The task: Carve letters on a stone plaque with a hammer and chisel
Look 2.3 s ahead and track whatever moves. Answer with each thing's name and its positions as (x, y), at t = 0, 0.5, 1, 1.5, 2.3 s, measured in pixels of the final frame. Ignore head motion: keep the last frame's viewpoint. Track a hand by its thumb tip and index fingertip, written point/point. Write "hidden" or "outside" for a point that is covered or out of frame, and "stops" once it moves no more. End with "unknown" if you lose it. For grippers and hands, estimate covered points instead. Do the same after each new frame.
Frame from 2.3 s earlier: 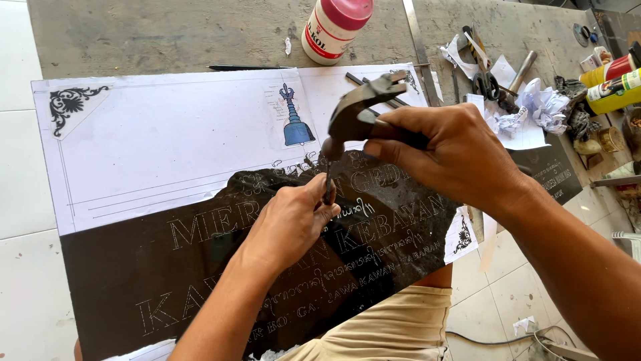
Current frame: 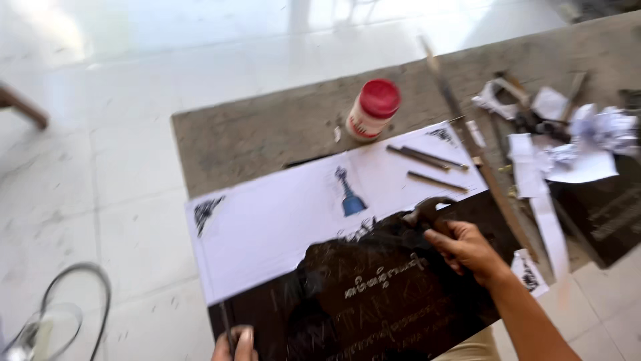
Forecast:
thin metal chisel: (231, 339) (222, 342) (213, 346) (204, 349) (209, 336)

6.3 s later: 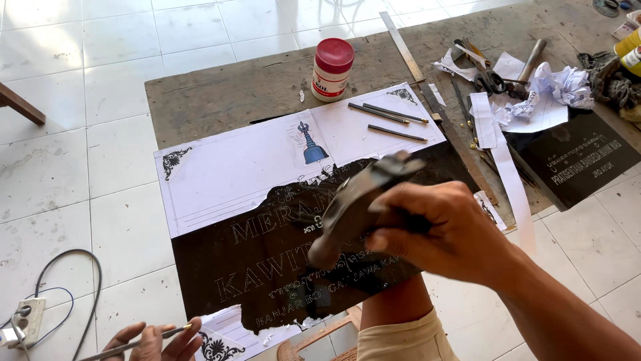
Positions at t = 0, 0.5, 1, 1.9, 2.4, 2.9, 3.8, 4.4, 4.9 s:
claw hammer with dark handle: (386, 213) (378, 221) (390, 208) (387, 205) (327, 233) (331, 237) (282, 276) (248, 273) (251, 235)
thin metal chisel: (135, 344) (147, 332) (158, 314) (142, 328) (148, 330) (151, 329) (230, 321) (236, 318) (241, 283)
left hand: (153, 329)/(135, 329) (164, 324)/(147, 316) (181, 297)/(178, 300) (169, 311)/(153, 304) (184, 310)/(173, 303) (187, 310)/(175, 303) (248, 299)/(243, 299) (238, 322)/(240, 338) (256, 280)/(247, 285)
right hand: (370, 242)/(369, 219) (366, 247)/(375, 238) (373, 205)/(380, 211) (370, 205)/(377, 210) (309, 268)/(313, 216) (313, 269)/(319, 225) (256, 310)/(272, 273) (232, 296)/(236, 267) (223, 260)/(240, 238)

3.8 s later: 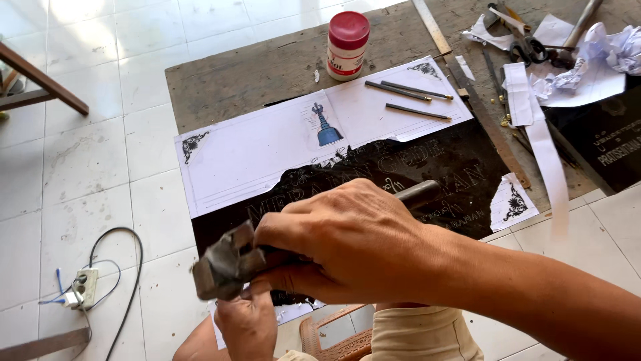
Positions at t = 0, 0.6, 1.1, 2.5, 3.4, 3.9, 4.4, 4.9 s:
claw hammer with dark handle: (280, 251) (252, 248) (258, 211) (289, 181) (250, 203) (274, 188) (269, 192) (242, 203)
thin metal chisel: (247, 294) (254, 291) (257, 259) (272, 239) (254, 253) (271, 237) (267, 241) (260, 248)
left hand: (265, 274)/(260, 274) (257, 295)/(258, 310) (271, 256)/(263, 261) (285, 251)/(272, 254) (272, 253)/(264, 258) (286, 256)/(279, 255) (284, 257)/(276, 258) (282, 258)/(271, 262)
right hand: (253, 282)/(272, 248) (236, 268)/(242, 241) (230, 235)/(248, 215) (263, 197)/(289, 194) (225, 225)/(245, 215) (254, 204)/(281, 204) (243, 211)/(268, 203) (214, 225)/(232, 209)

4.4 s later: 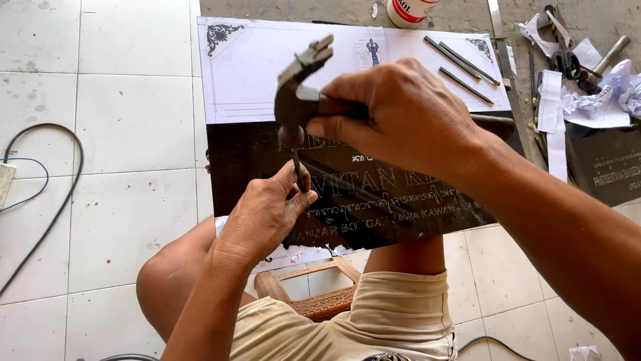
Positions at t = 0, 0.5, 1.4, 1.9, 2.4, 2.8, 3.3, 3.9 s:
claw hammer with dark handle: (351, 108) (316, 112) (289, 161) (336, 114) (291, 112) (275, 150) (310, 194) (288, 216)
thin metal chisel: (298, 172) (288, 179) (270, 204) (278, 185) (274, 195) (249, 221) hidden hidden
left hand: (314, 195)/(305, 194) (310, 196)/(298, 197) (296, 206)/(285, 208) (303, 193)/(293, 199) (296, 195)/(288, 200) (279, 211)/(264, 211) (278, 238)/(279, 249) (286, 232)/(283, 255)
right hand: (311, 123)/(341, 123) (277, 128)/(296, 118) (257, 185)/(289, 167) (304, 129)/(319, 121) (261, 128)/(296, 122) (243, 172)/(285, 158) (302, 208)/(308, 201) (273, 228)/(301, 217)

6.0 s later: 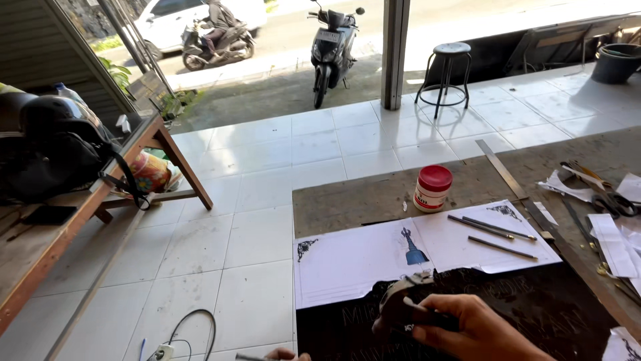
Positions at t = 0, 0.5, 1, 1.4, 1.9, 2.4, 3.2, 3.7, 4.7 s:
claw hammer with dark handle: (426, 317) (450, 321) (459, 311) (464, 311) (448, 316) (423, 302) (384, 290) (363, 304) (423, 289)
thin metal chisel: hidden (362, 350) (392, 350) (394, 347) (393, 351) (382, 345) (364, 341) (355, 355) (386, 341)
right hand: (414, 334)/(429, 337) (438, 339)/(445, 344) (445, 325)/(444, 319) (452, 318)/(448, 312) (436, 321)/(434, 312) (416, 310)/(414, 306) (375, 304)/(376, 297) (349, 318)/(357, 306) (412, 302)/(420, 305)

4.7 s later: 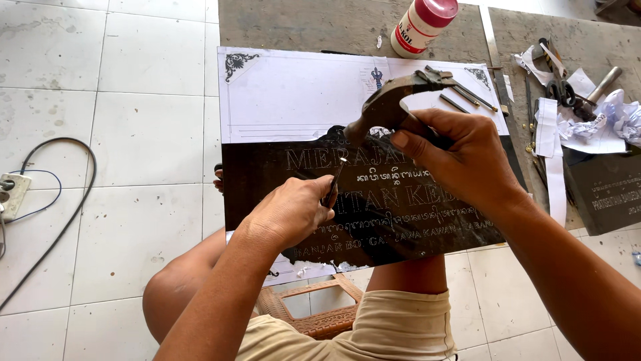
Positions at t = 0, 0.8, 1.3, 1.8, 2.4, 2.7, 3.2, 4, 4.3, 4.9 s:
claw hammer with dark handle: (416, 124) (366, 132) (334, 132) (341, 130) (298, 173) (288, 167) (289, 162) (315, 144) (332, 133) (366, 121)
thin metal chisel: (335, 183) (312, 189) (300, 195) (259, 209) (261, 230) (256, 229) (264, 230) (286, 209) (292, 199) (272, 216)
left hand: (331, 216)/(324, 208) (324, 216)/(315, 214) (320, 217)/(309, 219) (296, 214)/(284, 210) (291, 233)/(282, 226) (290, 232)/(278, 225) (298, 223)/(282, 222) (308, 213)/(299, 216) (315, 208)/(305, 213) (306, 212)/(290, 218)
right hand: (395, 139)/(402, 145) (339, 145)/(351, 144) (304, 145)/(332, 144) (312, 147)/(320, 136) (279, 196)/(305, 178) (268, 187)/(293, 172) (272, 180)/(297, 166) (293, 156)/(323, 152) (309, 145)/(326, 142) (350, 138)/(354, 134)

